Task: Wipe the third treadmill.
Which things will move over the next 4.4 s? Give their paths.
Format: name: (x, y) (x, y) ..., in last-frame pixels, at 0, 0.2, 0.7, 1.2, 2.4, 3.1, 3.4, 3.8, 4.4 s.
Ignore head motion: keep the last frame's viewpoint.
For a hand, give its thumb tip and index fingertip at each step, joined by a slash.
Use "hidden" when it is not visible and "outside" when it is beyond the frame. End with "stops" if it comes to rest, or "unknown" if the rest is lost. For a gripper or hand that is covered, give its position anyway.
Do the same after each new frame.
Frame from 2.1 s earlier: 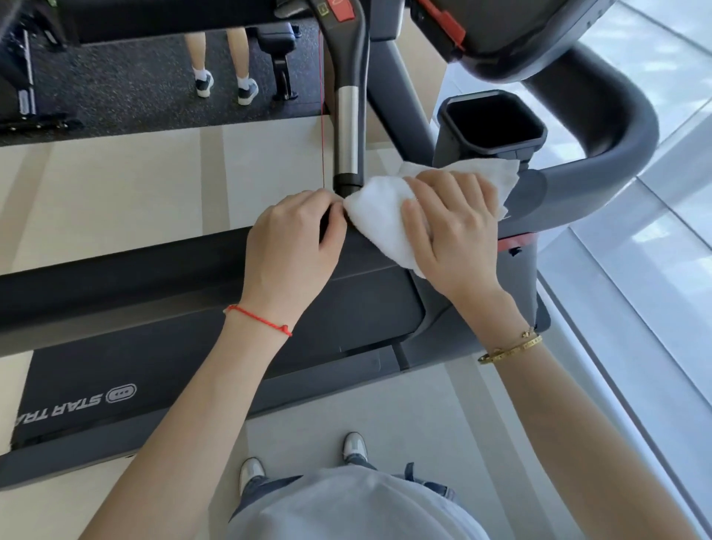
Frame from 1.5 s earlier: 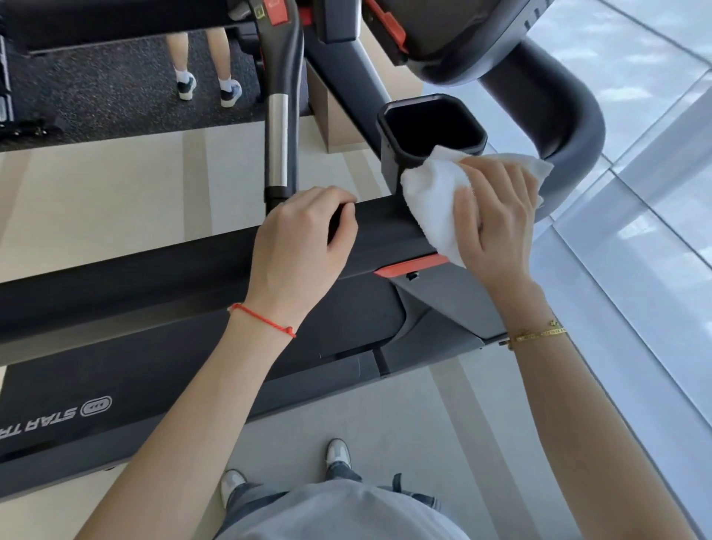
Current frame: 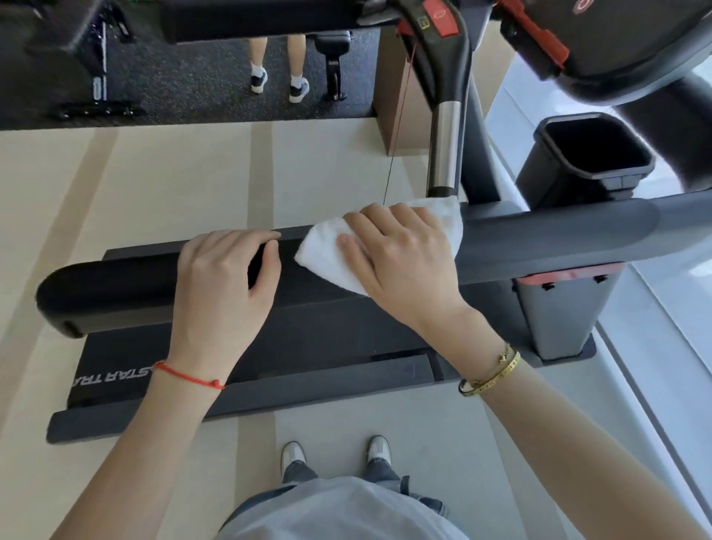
white cleaning cloth: (350, 243) (280, 250) (199, 262) (111, 272) (225, 258) (474, 224) (577, 215) (630, 216) (663, 131)
left hand: (265, 244)/(273, 244) (185, 252)/(199, 250) (82, 263)/(104, 257) (19, 291)/(47, 262) (148, 247)/(168, 259) (403, 219)/(409, 227) (513, 202)/(514, 204) (559, 180)/(555, 180) (574, 139)/(559, 111)
right hand: (356, 222)/(364, 230) (286, 220)/(310, 245) (196, 230)/(230, 253) (103, 251)/(148, 257) (234, 237)/(249, 238) (490, 218)/(486, 207) (595, 210)/(587, 198) (648, 217)/(640, 197) (697, 105)/(693, 94)

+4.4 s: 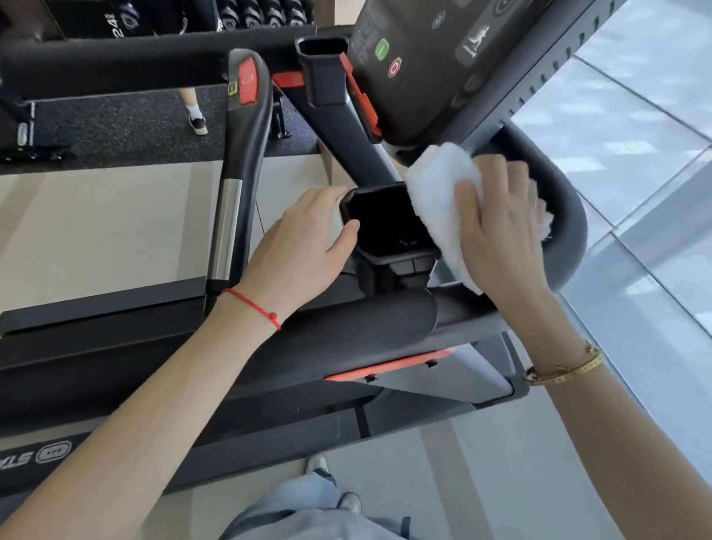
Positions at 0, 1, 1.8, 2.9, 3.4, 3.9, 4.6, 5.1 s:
white cleaning cloth: (452, 206) (418, 217) (388, 211) (423, 228) (385, 237) (396, 255) (407, 252) (401, 250)
left hand: (355, 218)/(347, 185) (360, 205)/(359, 175) (356, 210)/(354, 181) (354, 203)/(354, 182) (331, 209)/(345, 182) (344, 210)/(350, 179) stops
right hand: (471, 181)/(475, 167) (418, 201)/(421, 180) (387, 184)/(391, 177) (432, 225)/(424, 182) (374, 213)/(373, 224) (368, 244)/(392, 250) (366, 247)/(374, 269) (359, 254)/(372, 258)

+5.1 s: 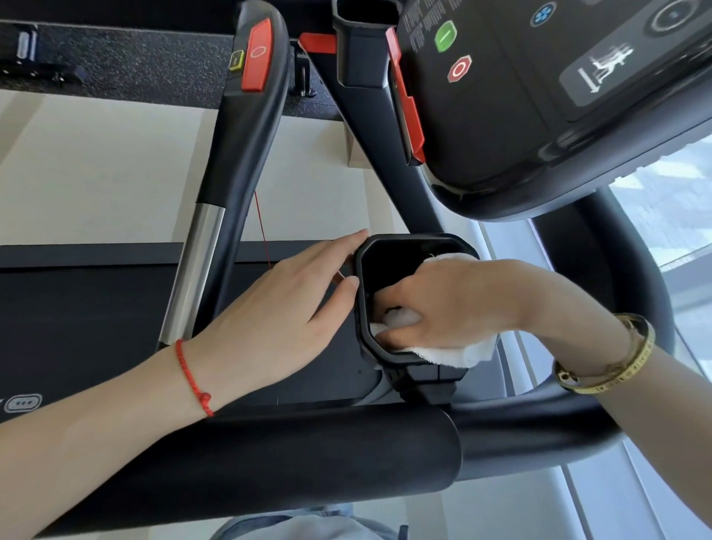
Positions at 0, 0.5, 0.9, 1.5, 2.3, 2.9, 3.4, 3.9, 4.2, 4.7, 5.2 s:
white cleaning cloth: (423, 328) (411, 311) (409, 325) (417, 325) (407, 327) (397, 320) (466, 291) (485, 295) (478, 282) (426, 262) (397, 257)
left hand: (360, 278)/(375, 220) (359, 276)/(374, 222) (360, 276)/(376, 224) (359, 281)/(375, 224) (353, 277)/(369, 230) (354, 273)/(371, 229) (362, 280)/(376, 232) (383, 298)/(380, 226) (388, 303)/(379, 226) (378, 303)/(372, 240) (373, 300)/(365, 267)
right hand: (368, 328)/(383, 325) (374, 310)/(368, 294) (390, 335)/(404, 336) (389, 334)/(376, 340) (390, 340)/(396, 330) (398, 319)/(396, 306) (441, 316)/(452, 261) (465, 289)/(486, 256) (456, 278)/(472, 234) (415, 269)/(425, 215) (385, 258)/(376, 216)

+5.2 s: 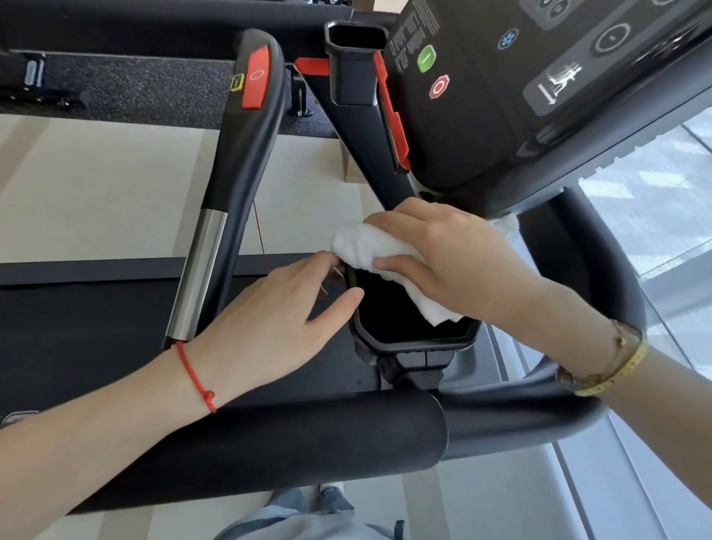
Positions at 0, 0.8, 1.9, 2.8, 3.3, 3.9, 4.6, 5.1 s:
white cleaning cloth: (387, 254) (358, 306) (457, 286) (453, 258) (428, 250) (433, 254) (471, 295) (468, 300)
left hand: (364, 290)/(357, 265) (277, 278)/(298, 260) (379, 294)/(369, 226) (378, 298)/(371, 228) (380, 299)/(361, 221) (383, 302)/(364, 222) (381, 302)/(363, 225) (384, 312)/(361, 228)
right hand: (375, 254)/(367, 217) (355, 310)/(337, 285) (454, 283)/(469, 242) (432, 250)/(457, 266) (418, 251)/(430, 227) (420, 257)/(424, 220) (452, 292)/(465, 303) (464, 305)/(473, 307)

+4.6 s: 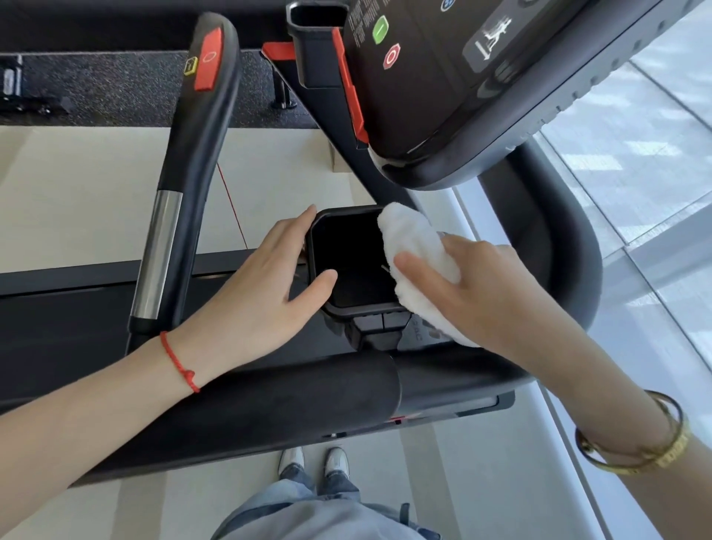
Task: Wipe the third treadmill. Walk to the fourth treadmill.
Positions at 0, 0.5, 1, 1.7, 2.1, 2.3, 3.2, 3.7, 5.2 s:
white cleaning cloth: (423, 258) (416, 261) (330, 288) (168, 429) (124, 495) outside outside outside outside
left hand: (336, 271)/(318, 199) (333, 277)/(316, 202) (260, 333)/(274, 273) (81, 413)/(110, 396) (29, 462)/(56, 403) outside/(0, 477) outside unknown
right hand: (400, 255)/(421, 269) (408, 265)/(425, 269) (304, 298)/(354, 298) (98, 460)/(176, 389) (69, 527)/(119, 451) outside/(121, 522) outside outside outside

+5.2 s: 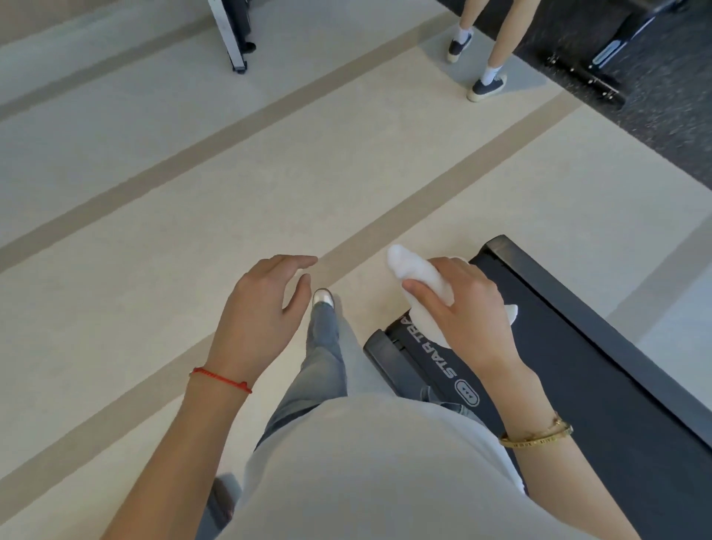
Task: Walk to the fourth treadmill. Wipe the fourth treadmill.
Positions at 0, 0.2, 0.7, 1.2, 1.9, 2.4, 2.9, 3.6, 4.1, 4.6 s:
white cleaning cloth: (428, 287) (422, 195) (467, 90) (586, 36) outside outside outside outside outside outside
left hand: (302, 279)/(312, 263) (317, 171)/(328, 162) (398, 41)/(409, 44) outside outside outside outside outside outside outside
right hand: (410, 279)/(423, 279) (408, 182)/(420, 195) (459, 74)/(467, 96) (583, 20)/(583, 43) outside outside outside outside outside outside

